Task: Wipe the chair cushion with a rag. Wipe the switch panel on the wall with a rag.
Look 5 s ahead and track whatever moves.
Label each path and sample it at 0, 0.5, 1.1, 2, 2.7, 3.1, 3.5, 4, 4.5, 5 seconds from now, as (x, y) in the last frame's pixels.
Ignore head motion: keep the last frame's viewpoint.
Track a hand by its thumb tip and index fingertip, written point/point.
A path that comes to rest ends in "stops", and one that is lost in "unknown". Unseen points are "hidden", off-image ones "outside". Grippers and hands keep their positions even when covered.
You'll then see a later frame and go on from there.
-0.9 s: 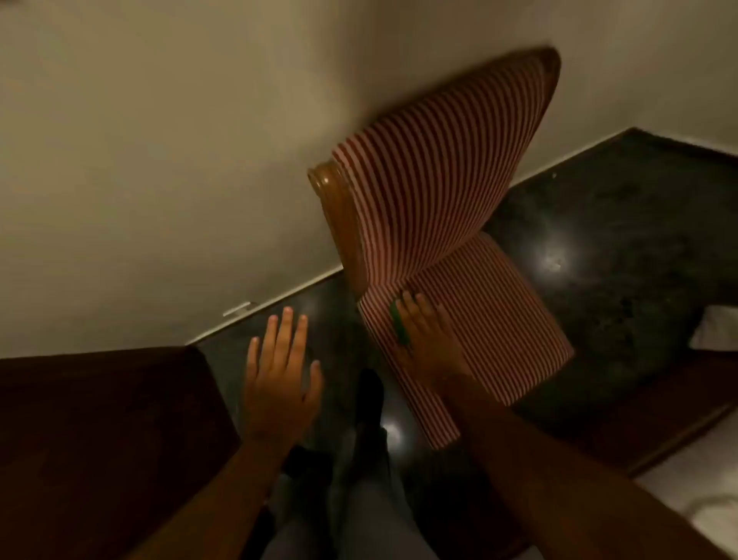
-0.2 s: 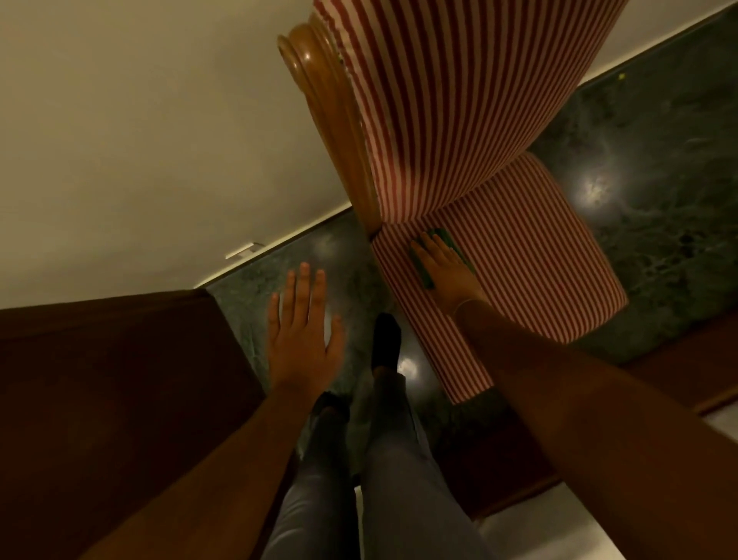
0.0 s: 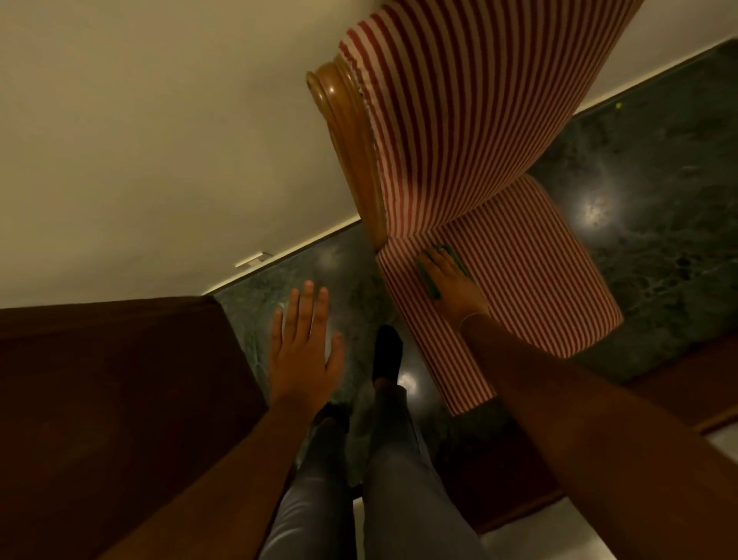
left hand: (337, 331)/(316, 287) (292, 327)/(258, 267) unknown
right hand: (444, 289)/(423, 250) (440, 279)/(422, 226) unknown

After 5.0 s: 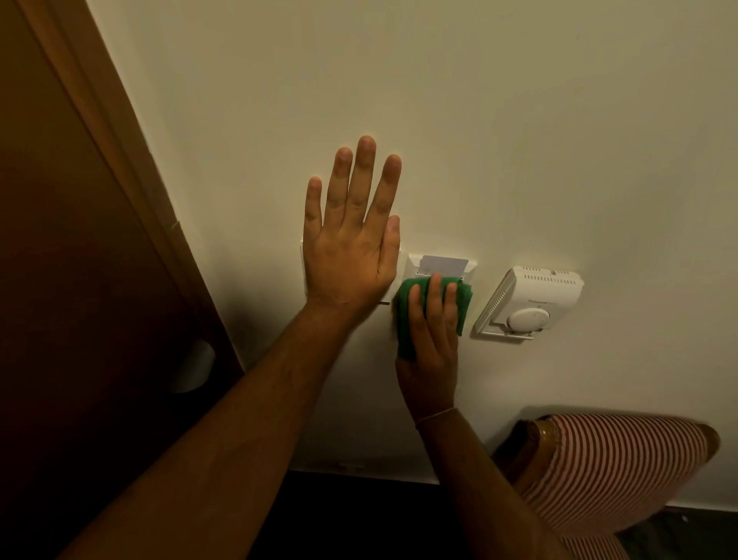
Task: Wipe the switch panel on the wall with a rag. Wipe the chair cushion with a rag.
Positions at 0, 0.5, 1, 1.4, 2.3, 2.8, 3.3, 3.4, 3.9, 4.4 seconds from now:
green rag: (431, 312) (424, 306) (413, 306) (461, 310) (410, 304) (460, 314) (640, 287) (649, 325) (608, 515) outside
left hand: (387, 213)/(372, 153) (386, 214)/(375, 155) (386, 216)/(377, 159) (386, 214)/(377, 156) (377, 212)/(368, 154) (386, 212)/(374, 153) (371, 293)/(347, 230) (392, 338)/(372, 281) (475, 503)/(462, 459) (500, 552)/(491, 514)
right hand: (415, 323)/(427, 286) (414, 313)/(422, 279) (395, 319)/(413, 280) (444, 324)/(470, 288) (395, 311)/(402, 274) (451, 335)/(473, 289) (616, 291)/(682, 247) (633, 334)/(671, 296) (597, 531)/(596, 488) outside/(537, 541)

